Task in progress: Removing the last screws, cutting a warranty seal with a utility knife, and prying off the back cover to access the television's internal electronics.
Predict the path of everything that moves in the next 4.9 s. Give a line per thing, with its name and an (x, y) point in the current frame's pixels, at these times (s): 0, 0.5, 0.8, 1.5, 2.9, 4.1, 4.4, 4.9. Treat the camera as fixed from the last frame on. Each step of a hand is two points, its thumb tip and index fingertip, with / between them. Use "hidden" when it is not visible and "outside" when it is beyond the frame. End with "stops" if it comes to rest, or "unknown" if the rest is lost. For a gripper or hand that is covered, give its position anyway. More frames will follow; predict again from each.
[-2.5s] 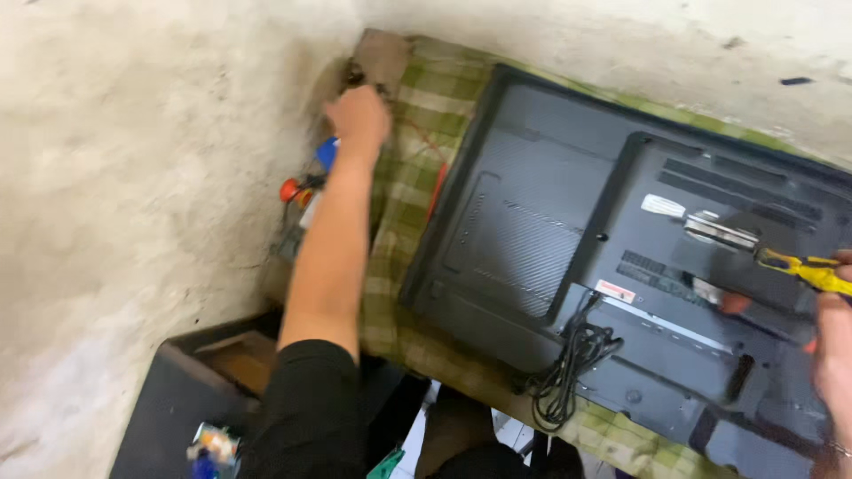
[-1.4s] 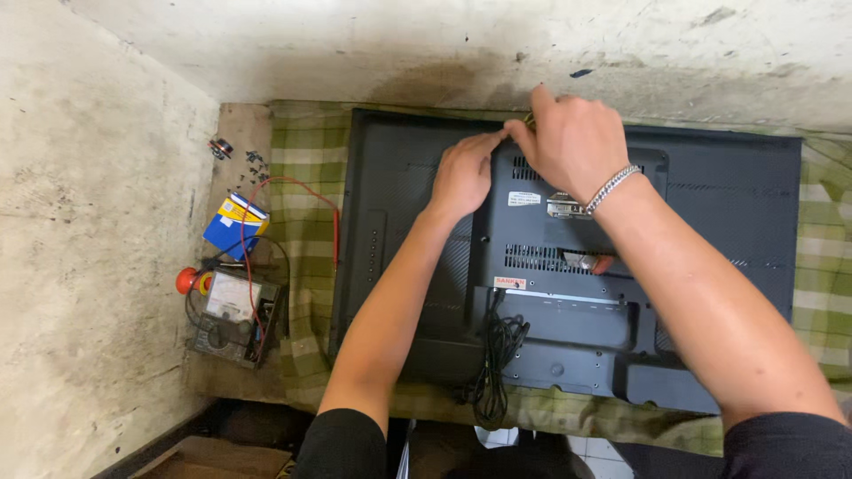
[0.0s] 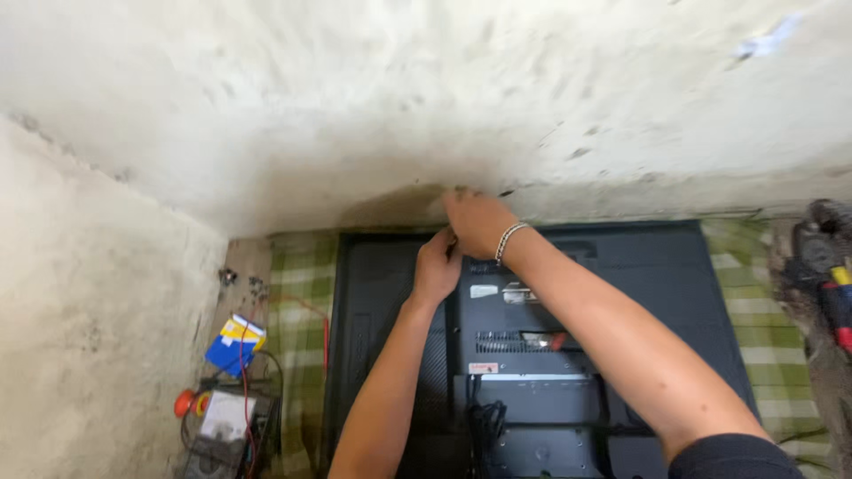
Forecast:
yellow and black screwdriver: hidden hidden hidden hidden hidden (547, 215) (599, 220) (643, 224)
left hand: (460, 238)/(465, 228) (460, 245)/(456, 242) (452, 250)/(453, 258) (452, 242)/(445, 258) (462, 252)/(455, 249) (266, 293)/(253, 305) (312, 263)/(305, 261) (559, 270)/(563, 244)
right hand: (456, 230)/(454, 201) (440, 230)/(450, 233) (425, 229)/(440, 209) (423, 218)/(447, 207) (454, 226)/(446, 215) (550, 212)/(555, 200) (601, 219)/(604, 206) (644, 219)/(651, 209)

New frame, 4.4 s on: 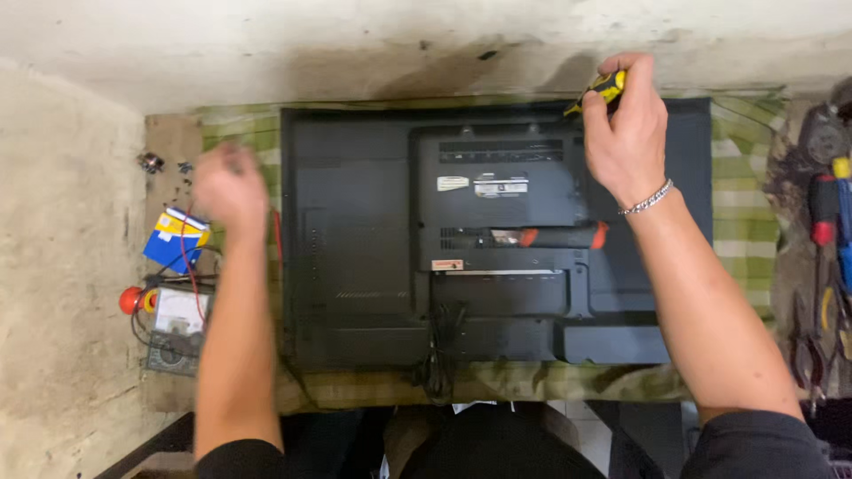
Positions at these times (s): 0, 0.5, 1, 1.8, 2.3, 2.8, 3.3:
yellow and black screwdriver: (595, 94) (648, 101) (640, 95) hidden hidden hidden hidden
left hand: (244, 149)/(235, 146) (538, 160)/(546, 127) (541, 153)/(549, 117) (589, 121)/(588, 124) (586, 127)/(577, 132) (576, 130)/(570, 136) (574, 131)/(567, 132)
right hand: (598, 93)/(606, 73) (651, 94)/(662, 80) (613, 99)/(642, 99) (592, 68)/(627, 69) (593, 78)/(625, 65) (608, 111)/(603, 87) (603, 103)/(598, 73)

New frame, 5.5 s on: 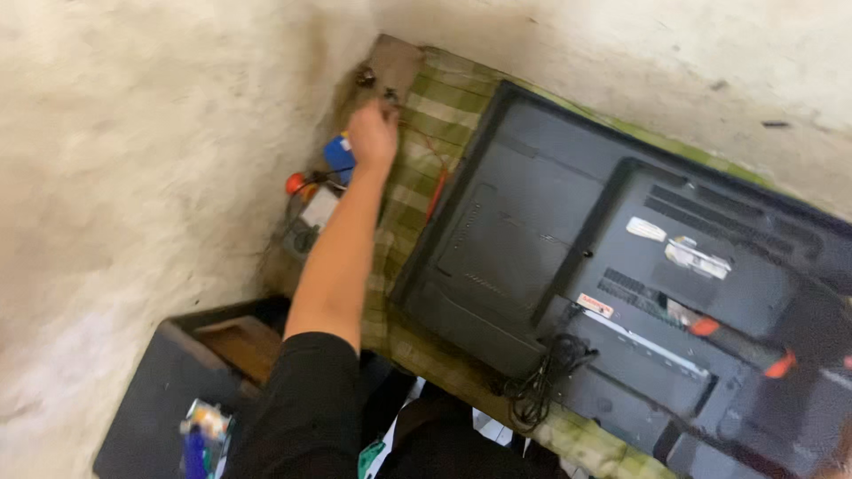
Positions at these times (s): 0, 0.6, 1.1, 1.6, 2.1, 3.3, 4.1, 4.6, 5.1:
yellow and black screwdriver: hidden outside outside outside (842, 310) (851, 305) outside outside outside
left hand: (395, 116)/(384, 114) (502, 107)/(491, 102) (741, 317)/(782, 305) (735, 332)/(772, 309) (806, 320)/outside (769, 302)/(753, 298) (753, 307)/(745, 302) (472, 126)/(463, 135) (388, 118)/(372, 121)
right hand: (829, 336)/(826, 318) outside outside outside (842, 328)/outside (822, 294)/outside outside unknown

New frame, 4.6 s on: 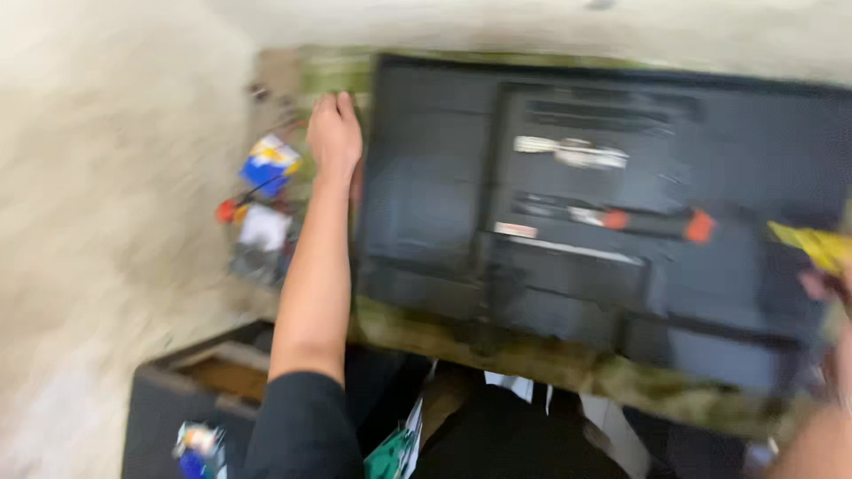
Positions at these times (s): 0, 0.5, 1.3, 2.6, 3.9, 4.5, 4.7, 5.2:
yellow and black screwdriver: (785, 202) (839, 250) (754, 191) (740, 155) hidden (716, 125) (719, 122) (742, 165)
gray and orange utility knife: (646, 221) (646, 221) (668, 215) (558, 158) stops
left hand: (346, 97)/(346, 109) (290, 122)/(276, 131) (666, 244)/(667, 201) (669, 179)/(728, 152) (673, 162)/(671, 156) (679, 166)/(677, 162) (686, 174)/(686, 156) (654, 184)/(669, 146)

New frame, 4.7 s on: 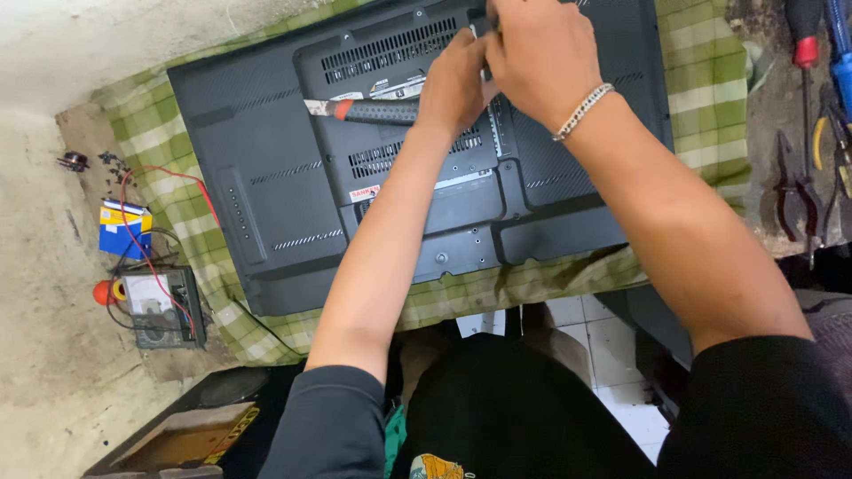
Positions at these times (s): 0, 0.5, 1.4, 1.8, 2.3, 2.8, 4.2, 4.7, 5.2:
yellow and black screwdriver: (481, 19) (508, 56) (446, 198) hidden hidden hidden (442, 176) (521, 189) (588, 201)
left hand: (501, 78)/(491, 61) (464, 103)/(457, 60) (333, 201)/(348, 199) (297, 208)/(302, 203) (375, 220)/(385, 212) (427, 207)/(432, 210) (407, 204)/(407, 208) (97, 175)/(101, 176) (126, 171)/(113, 177)
right hand: (503, 34)/(504, 24) (531, 33)/(557, 51) (454, 204)/(454, 191) (425, 205)/(395, 201) (396, 196)/(438, 181) (425, 204)/(400, 189) (462, 184)/(455, 162) unknown

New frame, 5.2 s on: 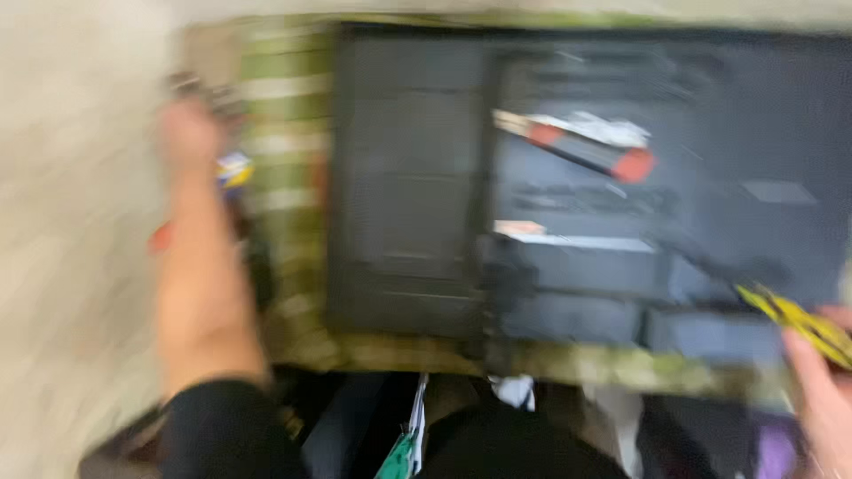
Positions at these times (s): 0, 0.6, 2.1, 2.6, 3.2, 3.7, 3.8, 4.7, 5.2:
yellow and black screwdriver: (785, 314) (785, 351) hidden hidden (768, 347) (753, 341) (743, 344) (745, 334) (748, 330)
left hand: (208, 119)/(193, 121) (646, 287)/(650, 278) (692, 319)/(692, 318) (711, 327)/(695, 329) (704, 319)/(702, 316) (685, 315)/(698, 318) (696, 313)/(701, 319) (687, 311)/(671, 303) (679, 304)/(674, 303)
right hand: (783, 333)/(820, 319) (783, 357)/(813, 349) (761, 340)/(782, 327) (731, 343)/(759, 334) (761, 352)/(781, 342) (726, 351)/(770, 339) (746, 340)/(788, 360) (735, 344)/(765, 337) (772, 353)/(771, 337)

